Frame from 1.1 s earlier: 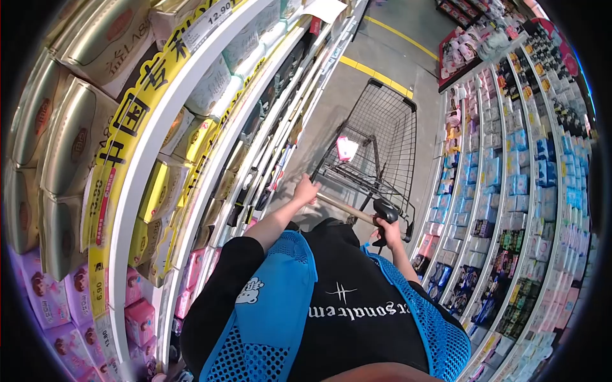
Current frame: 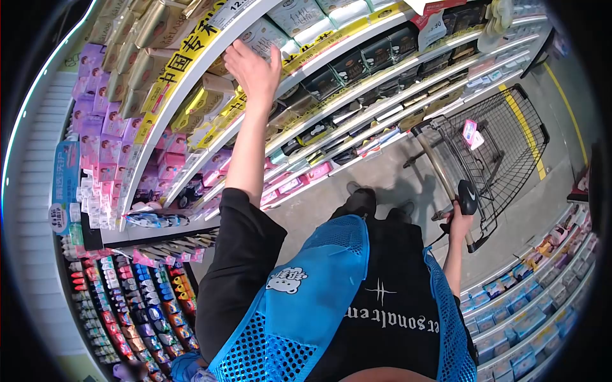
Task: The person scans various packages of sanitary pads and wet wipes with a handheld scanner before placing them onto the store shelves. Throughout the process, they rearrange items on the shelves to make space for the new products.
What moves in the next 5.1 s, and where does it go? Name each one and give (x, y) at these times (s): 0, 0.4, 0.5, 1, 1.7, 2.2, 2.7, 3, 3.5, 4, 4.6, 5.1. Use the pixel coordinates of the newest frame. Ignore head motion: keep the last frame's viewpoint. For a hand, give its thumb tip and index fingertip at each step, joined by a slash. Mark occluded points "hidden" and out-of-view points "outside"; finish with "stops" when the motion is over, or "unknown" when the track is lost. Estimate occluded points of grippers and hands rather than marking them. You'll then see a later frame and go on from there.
mint-green and white sanitary pad pack: (262, 41) (270, 37) (272, 38) (266, 40) (329, 96) (360, 141) (387, 158) (396, 168) (412, 176) (443, 150) (457, 156) (453, 165)
black handheld barcode scanner: (467, 198) (471, 197) (471, 196) (470, 197) (466, 198) (453, 217) (457, 231) (448, 254) (460, 219) (456, 236) (447, 242) (450, 242)
black wire shopping cart: (483, 158) (488, 160) (487, 160) (488, 161) (487, 163) (479, 177) (481, 182) (481, 182) (481, 182) (481, 182) (490, 184) (493, 185)
left hand: (273, 48)/(239, 40) (275, 49)/(244, 40) (274, 53)/(245, 42) (274, 66)/(253, 62) (317, 134)/(284, 87) (326, 168)/(342, 118) (358, 178)/(387, 129) (373, 187)/(406, 141) (413, 175)/(419, 172) (449, 153)/(437, 136) (451, 168)/(465, 157) (451, 190)/(457, 177)
right hand: (456, 202)/(455, 198) (460, 201)/(460, 198) (460, 201)/(461, 198) (459, 202)/(459, 200) (455, 203)/(456, 203) (441, 221)/(440, 222) (435, 240)/(442, 227) (424, 268)/(442, 239) (445, 234)/(455, 230) (446, 241)/(444, 246) (439, 248)/(439, 252) (441, 249)/(445, 249)

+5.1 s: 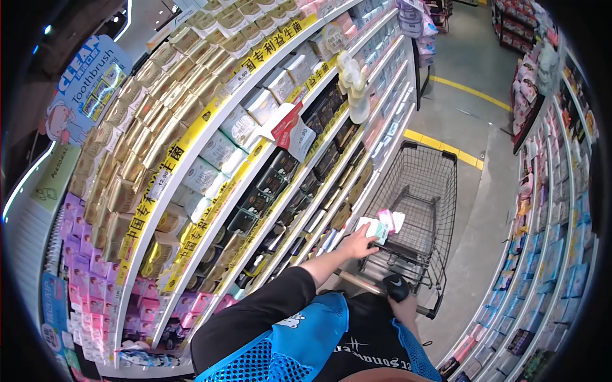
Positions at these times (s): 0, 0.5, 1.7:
black handheld barcode scanner: (396, 287) (396, 282) (395, 266)
left hand: (376, 250)/(377, 237) (354, 268)/(350, 256) (248, 224)/(232, 215)
right hand: (390, 297)/(397, 295) (392, 291)/(399, 286) (388, 275)/(390, 276)

